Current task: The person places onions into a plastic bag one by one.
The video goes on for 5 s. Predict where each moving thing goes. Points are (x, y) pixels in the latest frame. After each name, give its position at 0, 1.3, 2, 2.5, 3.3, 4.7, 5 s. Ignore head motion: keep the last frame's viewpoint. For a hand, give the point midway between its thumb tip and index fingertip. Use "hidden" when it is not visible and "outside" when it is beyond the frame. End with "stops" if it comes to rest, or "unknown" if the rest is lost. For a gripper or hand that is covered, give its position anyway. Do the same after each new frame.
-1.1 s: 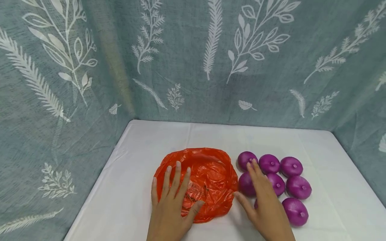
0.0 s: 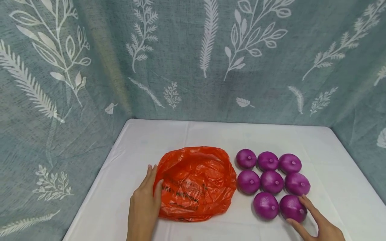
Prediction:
purple onion: (293, 208) (289, 195) (249, 172) (227, 162) (193, 168) (182, 169) (179, 169)
right hand: (283, 204) (277, 192) (239, 172) (218, 162) (183, 166) (170, 166) (167, 166)

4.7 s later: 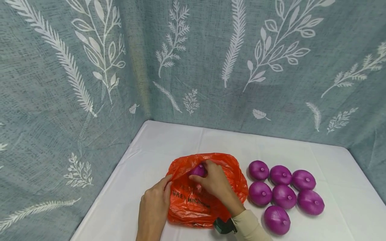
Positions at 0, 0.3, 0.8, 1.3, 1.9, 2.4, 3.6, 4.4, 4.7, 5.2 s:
purple onion: (198, 172) (196, 172) (195, 172) (190, 172) stops
purple onion: (311, 202) (311, 202) (311, 202) (311, 202) (311, 202) (311, 202) (311, 202) (312, 197) (313, 198) (319, 197)
right hand: (186, 169) (183, 168) (182, 168) (183, 171) (214, 161) (267, 154) (304, 191) (303, 194) (304, 195) (309, 194)

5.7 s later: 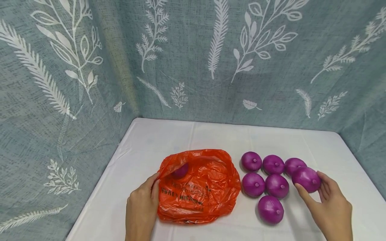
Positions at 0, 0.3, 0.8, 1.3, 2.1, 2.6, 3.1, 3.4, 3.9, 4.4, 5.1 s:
purple onion: (306, 180) (298, 170) (278, 159) (254, 152) (231, 151) (219, 161) (208, 169) (203, 171) (200, 170) stops
right hand: (297, 175) (287, 167) (268, 156) (245, 150) (222, 149) (209, 158) (198, 166) (194, 167) (192, 165) stops

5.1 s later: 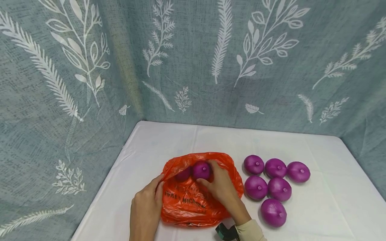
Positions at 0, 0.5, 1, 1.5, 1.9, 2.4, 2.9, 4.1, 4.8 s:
right hand: (194, 169) (197, 166) (217, 158) (242, 151) (266, 148) (290, 159) (295, 167) (290, 168) (291, 168)

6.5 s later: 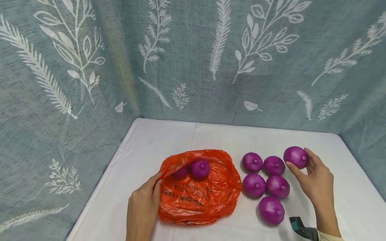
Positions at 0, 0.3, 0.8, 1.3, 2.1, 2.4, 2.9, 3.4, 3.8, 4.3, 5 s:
purple onion: (296, 158) (288, 152) (273, 153) (263, 155) (242, 158) (236, 159) (228, 161) (223, 166) (220, 169) (219, 171) (218, 172)
right hand: (286, 154) (278, 149) (264, 150) (253, 152) (233, 157) (226, 157) (219, 159) (213, 162) (210, 166) stops

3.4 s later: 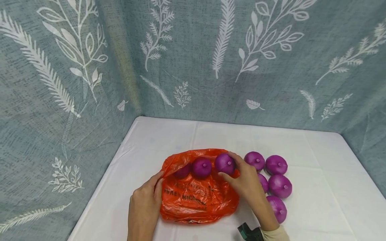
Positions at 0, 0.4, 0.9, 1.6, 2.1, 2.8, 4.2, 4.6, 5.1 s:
purple onion: (225, 165) (222, 168) stops
right hand: (215, 161) (212, 164) (210, 167) (211, 167) (212, 166) (217, 163) (273, 178) (275, 192) (272, 201)

